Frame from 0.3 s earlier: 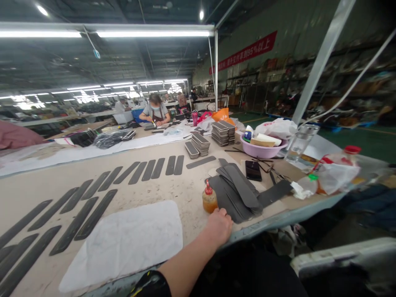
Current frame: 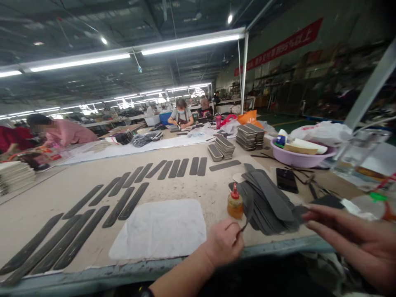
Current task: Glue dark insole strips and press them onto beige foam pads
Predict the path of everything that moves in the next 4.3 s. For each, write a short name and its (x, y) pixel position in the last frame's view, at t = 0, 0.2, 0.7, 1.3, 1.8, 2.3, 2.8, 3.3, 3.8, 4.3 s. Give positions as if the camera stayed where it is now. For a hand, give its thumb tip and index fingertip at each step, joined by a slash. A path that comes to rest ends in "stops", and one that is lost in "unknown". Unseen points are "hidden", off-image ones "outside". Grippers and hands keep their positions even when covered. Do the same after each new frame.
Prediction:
glue squeeze bottle with red nozzle: (235, 205) (235, 205) (228, 198) (218, 190) (203, 233) (184, 232) (175, 231) (187, 226) (213, 219) (192, 226)
dark insole strip: (249, 208) (224, 223) (187, 217) stops
left hand: (239, 235)/(242, 238) (197, 231)/(199, 234) (160, 224)/(160, 231) (163, 236)/(168, 230) stops
right hand: (305, 229)/(304, 211) (269, 229)/(270, 211) unknown

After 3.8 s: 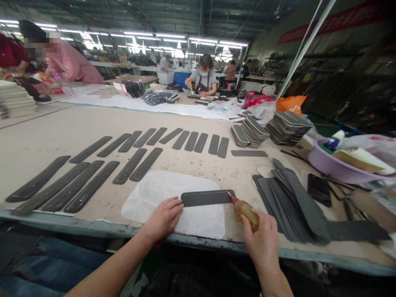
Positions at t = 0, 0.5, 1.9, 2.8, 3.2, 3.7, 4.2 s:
glue squeeze bottle with red nozzle: (245, 213) (223, 216) (250, 222) (236, 216) (237, 218) (241, 220) (259, 213)
right hand: (244, 216)/(252, 210) (224, 221)/(232, 212) (249, 225)/(258, 219) (234, 222)/(241, 214) (234, 224)/(239, 216) (241, 224)/(245, 217) (255, 215)/(262, 210)

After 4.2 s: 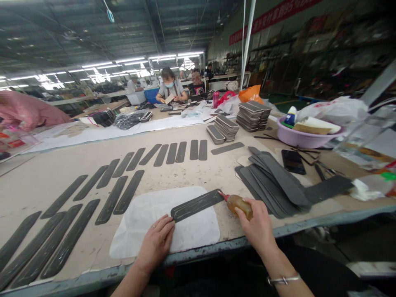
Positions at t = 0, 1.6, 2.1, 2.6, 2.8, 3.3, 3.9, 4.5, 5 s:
glue squeeze bottle with red nozzle: (238, 206) hidden hidden (290, 227) (293, 229) (345, 234) (351, 235) (261, 235) (210, 240)
dark insole strip: (197, 205) (186, 196) (148, 193) (144, 188) stops
dark insole strip: hidden hidden hidden hidden hidden hidden (288, 183) (209, 214) (209, 213)
left hand: (172, 230)/(176, 224) (160, 217)/(159, 217) (133, 219)/(132, 218) (137, 209)/(137, 209) (137, 205)/(139, 207) (255, 198)/(252, 195) (294, 199)/(289, 200) (172, 229)/(179, 224) (177, 239)/(183, 232)

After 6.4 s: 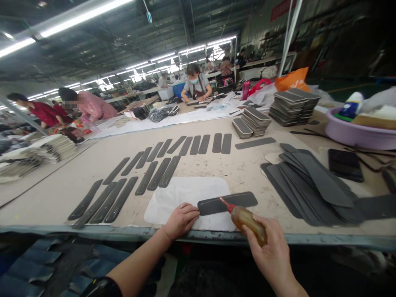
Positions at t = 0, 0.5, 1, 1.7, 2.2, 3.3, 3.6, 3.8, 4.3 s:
glue squeeze bottle with red nozzle: (247, 224) (223, 232) (271, 230) (241, 226) (253, 227) (286, 229) (294, 232) (292, 233) (266, 234)
right hand: (247, 228)/(254, 219) (226, 237)/(226, 227) (270, 234)/(277, 226) (244, 233)/(246, 223) (257, 233)/(260, 223) (286, 231)/(294, 225) (294, 234)/(305, 229) (292, 235)/(301, 229) (269, 238)/(273, 230)

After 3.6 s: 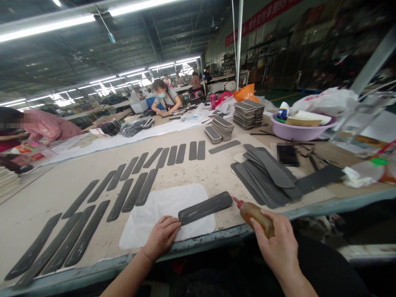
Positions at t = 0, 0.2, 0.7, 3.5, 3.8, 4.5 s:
glue squeeze bottle with red nozzle: (255, 218) (254, 219) (236, 226) hidden (280, 221) (312, 221)
dark insole strip: (205, 208) (205, 209) (205, 209) (159, 185) (161, 184) (157, 186)
left hand: (177, 228)/(182, 225) (177, 228)/(182, 225) (177, 228)/(182, 225) (153, 204)/(153, 205) (153, 203)/(153, 205) (186, 191)/(184, 193)
right hand: (255, 220)/(262, 213) (254, 221)/(260, 214) (239, 229)/(241, 221) unknown

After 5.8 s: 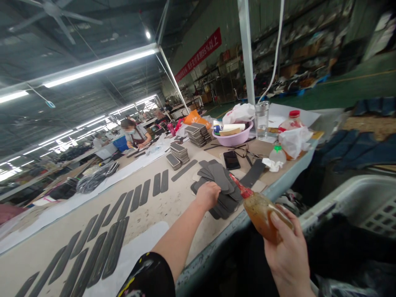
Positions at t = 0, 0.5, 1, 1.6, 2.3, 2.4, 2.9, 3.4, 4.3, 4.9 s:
glue squeeze bottle with red nozzle: (265, 216) (234, 227) (182, 262) (157, 282) (183, 241) (187, 236) (167, 262) (166, 264) (193, 236) (186, 247)
dark insole strip: (209, 179) (180, 228) (165, 245) stops
left hand: (219, 191)/(220, 193) (151, 250)/(158, 248) (136, 294)/(142, 281) outside/(147, 286) stops
right hand: (273, 214)/(281, 209) (238, 225)/(245, 215) (180, 263)/(191, 244) (160, 286)/(159, 274) (183, 245)/(185, 234) (186, 238)/(190, 229) (168, 264)/(170, 253) (168, 267)/(170, 256) (191, 238)/(197, 227) (185, 252)/(191, 238)

